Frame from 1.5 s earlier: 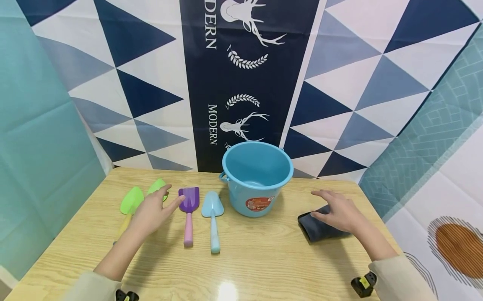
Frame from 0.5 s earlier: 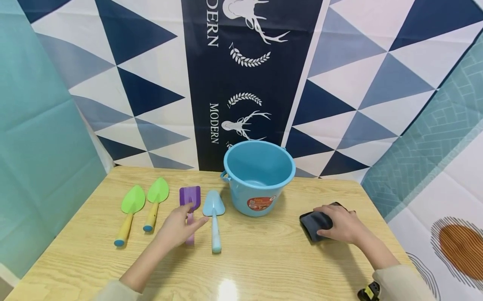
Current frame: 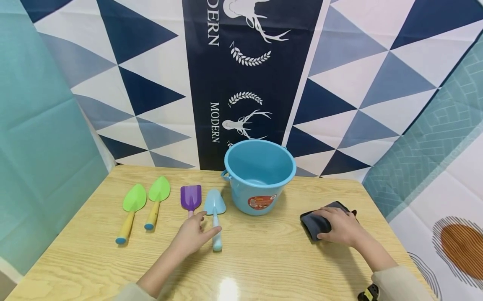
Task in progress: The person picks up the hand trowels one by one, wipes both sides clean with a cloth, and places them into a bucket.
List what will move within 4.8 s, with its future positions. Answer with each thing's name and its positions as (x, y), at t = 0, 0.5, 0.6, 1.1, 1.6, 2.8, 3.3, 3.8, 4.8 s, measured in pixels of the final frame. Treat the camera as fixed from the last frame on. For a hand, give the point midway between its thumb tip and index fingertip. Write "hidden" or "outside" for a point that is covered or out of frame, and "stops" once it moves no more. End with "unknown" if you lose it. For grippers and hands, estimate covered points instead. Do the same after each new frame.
left hand: (221, 218) (225, 225) (226, 226) (228, 231) (229, 232) (222, 226) (221, 224) (219, 223) (213, 230)
right hand: (323, 225) (324, 227) (324, 228) (322, 231) (323, 229) (322, 223) (321, 222) (322, 219) (325, 212)

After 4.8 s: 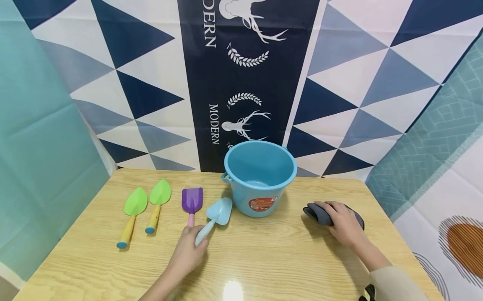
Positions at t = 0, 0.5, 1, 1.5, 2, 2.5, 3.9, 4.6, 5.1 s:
light blue hand trowel: (213, 222) (218, 228) (226, 234) (238, 238) (250, 240) (257, 241) stops
dark gray cloth: (333, 216) (329, 213) (324, 210) (317, 212) (304, 214) (291, 219) (288, 224) (295, 223) (290, 224)
left hand: (214, 233) (214, 239) (222, 245) (232, 248) (243, 249) (250, 251) (251, 252) (247, 251) (248, 250)
right hand: (328, 213) (324, 210) (320, 212) (313, 215) (299, 219) (284, 224) (277, 232) (285, 226) (278, 227)

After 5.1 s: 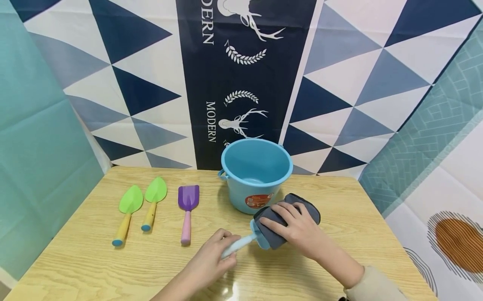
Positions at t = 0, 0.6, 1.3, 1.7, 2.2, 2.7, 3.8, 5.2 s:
light blue hand trowel: (252, 237) (252, 236) (249, 231) (250, 232) (250, 231) (248, 225) (248, 228) (253, 232)
dark gray cloth: (287, 220) (285, 222) (294, 215) (287, 219) (295, 216) (290, 220) (301, 212) (291, 217)
left hand: (245, 246) (247, 244) (242, 240) (245, 241) (242, 240) (241, 235) (241, 237) (246, 241)
right hand: (275, 223) (273, 227) (280, 217) (272, 222) (280, 217) (275, 223) (287, 213) (277, 217)

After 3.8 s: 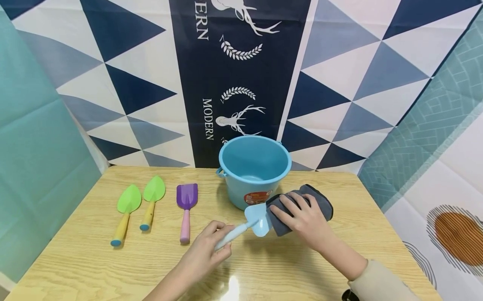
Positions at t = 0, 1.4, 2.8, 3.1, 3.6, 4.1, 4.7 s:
dark gray cloth: (300, 209) (289, 215) (295, 218) (300, 215) (292, 224) (307, 213) (301, 217)
right hand: (286, 210) (275, 215) (280, 222) (285, 218) (276, 229) (295, 211) (305, 196)

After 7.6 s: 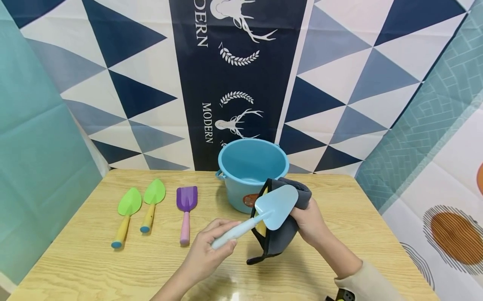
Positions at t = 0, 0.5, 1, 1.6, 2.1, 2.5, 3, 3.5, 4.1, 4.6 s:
light blue hand trowel: (257, 219) (263, 220) (260, 218) (251, 210) (247, 206) (245, 209) (250, 209) (248, 208) (247, 206) (247, 202)
dark gray cloth: (281, 217) (276, 221) (272, 224) (277, 217) (271, 225) (286, 205) (280, 213) (277, 215) (280, 209) (268, 221)
left hand: (246, 232) (250, 232) (247, 232) (240, 225) (237, 221) (235, 225) (240, 224) (239, 223) stops

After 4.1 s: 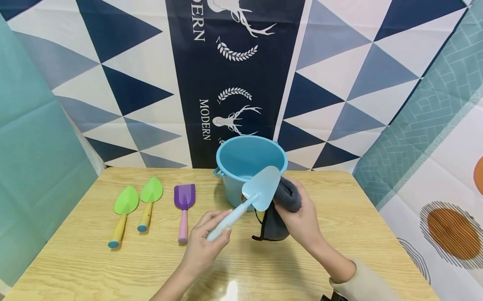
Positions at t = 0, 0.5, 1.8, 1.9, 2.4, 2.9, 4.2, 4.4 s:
light blue hand trowel: (246, 204) (246, 200) (238, 191) (239, 191) (240, 196) (246, 202) (229, 195) (225, 194)
dark gray cloth: (279, 207) (267, 219) (261, 213) (258, 216) (270, 203) (273, 202) (276, 207) (279, 208)
left hand: (239, 221) (239, 218) (233, 211) (234, 210) (234, 216) (238, 221) (225, 212) (222, 211)
right hand: (285, 190) (273, 204) (265, 196) (263, 199) (276, 184) (277, 185) (273, 206) (275, 207)

